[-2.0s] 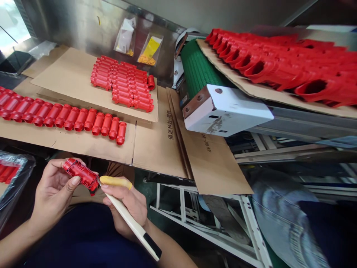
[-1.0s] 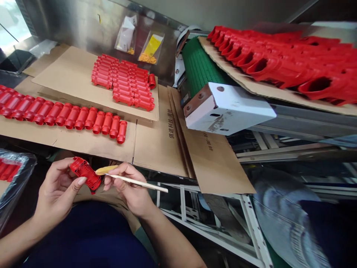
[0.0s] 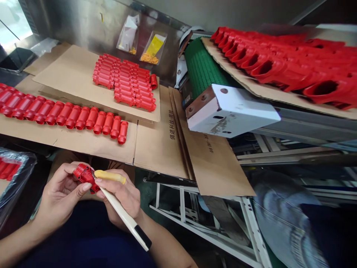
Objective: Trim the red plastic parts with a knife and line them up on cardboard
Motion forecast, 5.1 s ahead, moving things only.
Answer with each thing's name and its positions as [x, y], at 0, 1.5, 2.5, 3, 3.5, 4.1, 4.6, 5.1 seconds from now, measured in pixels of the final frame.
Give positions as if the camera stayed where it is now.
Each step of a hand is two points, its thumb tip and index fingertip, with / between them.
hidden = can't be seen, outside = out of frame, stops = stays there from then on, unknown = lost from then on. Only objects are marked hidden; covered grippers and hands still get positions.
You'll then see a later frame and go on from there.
cream-handled utility knife: [123, 214] [132, 214] [133, 217] [133, 219] [134, 221] [127, 228] [148, 202] [182, 225]
red plastic tube part: [88, 177] [80, 174] [81, 174] [79, 181] [78, 184] [81, 179] [89, 178] [114, 152]
left hand: [91, 179]/[86, 176] [88, 174]/[85, 169] [86, 175]/[82, 177] [91, 183]/[79, 175] [90, 185]/[79, 177] [93, 182]/[84, 173] [91, 180]/[86, 164] [140, 134]/[139, 125]

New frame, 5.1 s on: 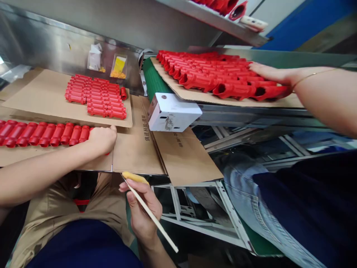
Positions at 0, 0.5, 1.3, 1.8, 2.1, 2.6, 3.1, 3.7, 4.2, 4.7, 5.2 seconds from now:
cream-handled utility knife: [150, 213] [148, 199] [122, 188] [116, 212] [108, 224] [108, 219] [104, 218] [106, 217] [103, 205] [102, 216] [105, 215]
red plastic tube part: [92, 162] [109, 143] stops
red plastic tube part: [75, 98] [79, 100] [81, 187] [75, 188] [74, 188] [66, 185] [65, 185] [65, 186] [66, 186] [64, 186] [63, 188]
left hand: [117, 141]/[115, 133] [84, 96]/[77, 101] [68, 183]/[67, 192] [69, 178]/[63, 181] [67, 176]/[65, 176] [64, 179]/[64, 164] [64, 179]/[64, 170] [64, 180]/[65, 171] [65, 178]/[67, 172] [63, 179]/[65, 171] [61, 182]/[66, 172]
right hand: [129, 192]/[126, 183] [127, 182]/[123, 180] [95, 182]/[98, 191] [87, 196]/[88, 201] [81, 199]/[80, 201] [84, 209]/[78, 201] [76, 214]/[69, 206] [77, 212]/[73, 206] [79, 202]/[79, 196] [76, 210]/[70, 206] [77, 212]/[73, 208]

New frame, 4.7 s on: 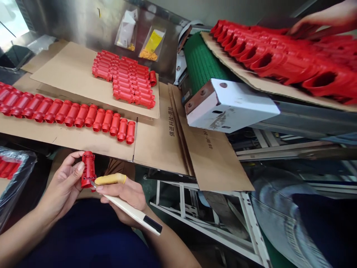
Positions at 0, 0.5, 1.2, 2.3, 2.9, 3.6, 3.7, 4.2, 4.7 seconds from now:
cream-handled utility knife: [128, 209] [131, 209] [128, 198] [127, 214] [133, 215] [122, 221] [122, 222] [123, 221] [124, 232]
red plastic tube part: [88, 170] [87, 171] [88, 170] [82, 170] [85, 170] [89, 178] [89, 178] [89, 179] [89, 173]
left hand: [88, 163]/[87, 155] [85, 166]/[88, 156] [88, 164]/[88, 155] [86, 171]/[72, 163] [85, 161]/[86, 153] [93, 167]/[99, 162] [93, 167]/[99, 162] [95, 166]/[100, 163] [93, 163]/[100, 160]
right hand: [100, 198]/[95, 192] [102, 199]/[98, 195] [102, 193]/[101, 185] [104, 191]/[100, 183] [108, 185]/[101, 179] [92, 211]/[85, 204] [92, 212]/[85, 205] [93, 210]/[88, 204] [92, 243]/[86, 238]

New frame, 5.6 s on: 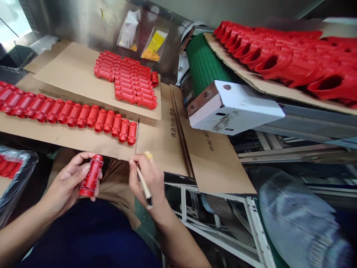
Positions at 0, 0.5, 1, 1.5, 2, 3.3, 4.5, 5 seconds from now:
cream-handled utility knife: [143, 183] [133, 212] [129, 213] [130, 215] [144, 187] [165, 193] [136, 202] [142, 180]
red plastic tube part: [91, 176] [95, 174] [95, 176] [94, 176] [86, 185] [88, 182] [99, 179] [98, 181]
left hand: [92, 165]/[96, 158] [96, 177]/[90, 170] [98, 177]/[92, 173] [97, 178]/[92, 173] [94, 170]/[99, 162] [93, 170]/[98, 163] [97, 173]/[95, 167] [96, 173]/[95, 164]
right hand: [129, 164]/[124, 168] [108, 189]/[103, 178] [108, 190]/[103, 180] [106, 192]/[102, 181] [119, 188]/[112, 180] [118, 189]/[114, 186] [109, 190]/[107, 174] [129, 188]/[120, 182]

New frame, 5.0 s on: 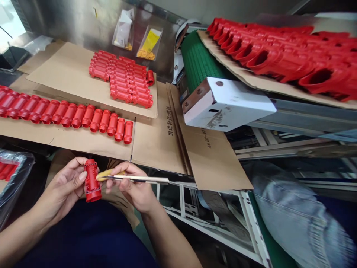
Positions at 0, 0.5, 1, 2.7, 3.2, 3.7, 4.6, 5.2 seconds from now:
cream-handled utility knife: [137, 179] [131, 175] [136, 203] outside hidden [280, 231] [130, 168] [128, 187]
red plastic tube part: [92, 180] [92, 179] [83, 173] hidden hidden hidden hidden hidden
red plastic tube part: [99, 74] [99, 74] [99, 74] [99, 74] [99, 74] [95, 81] [91, 170] [85, 175]
left hand: [91, 172]/[90, 163] [83, 173]/[99, 167] [93, 177]/[83, 165] unknown
right hand: [123, 186]/[115, 181] [102, 175]/[107, 181] [110, 189]/[106, 178] outside unknown

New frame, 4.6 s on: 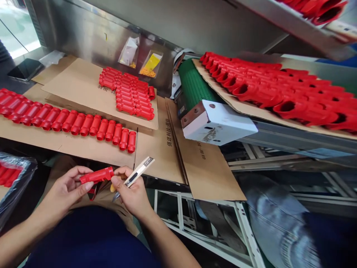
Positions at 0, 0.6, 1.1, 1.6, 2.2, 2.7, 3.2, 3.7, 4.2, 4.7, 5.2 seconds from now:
cream-handled utility knife: [135, 176] [133, 194] [137, 219] [128, 216] [128, 213] [144, 198] [125, 214] [129, 222] [134, 178] [137, 216] [133, 216]
red plastic tube part: [98, 176] [92, 181] [85, 176] [85, 178] [86, 178] [87, 177] [90, 182] [89, 184] [91, 197] [86, 182] [85, 182]
left hand: [93, 179]/[91, 175] [94, 177]/[85, 173] [85, 170]/[83, 161] [87, 170]/[84, 164] [85, 170]/[86, 162] [87, 171]/[86, 165] [96, 185]/[90, 183] [95, 188]/[89, 185] [92, 180]/[98, 175] [90, 181]/[87, 173] [91, 181]/[89, 174]
right hand: [107, 177]/[111, 179] [105, 188]/[105, 191] [104, 198]/[101, 188] [101, 204]/[94, 198] [100, 204]/[95, 197] [117, 180]/[115, 175] [102, 193]/[96, 185] [103, 197]/[98, 187] [109, 180]/[107, 181] [109, 198]/[105, 186] [106, 199]/[101, 190]

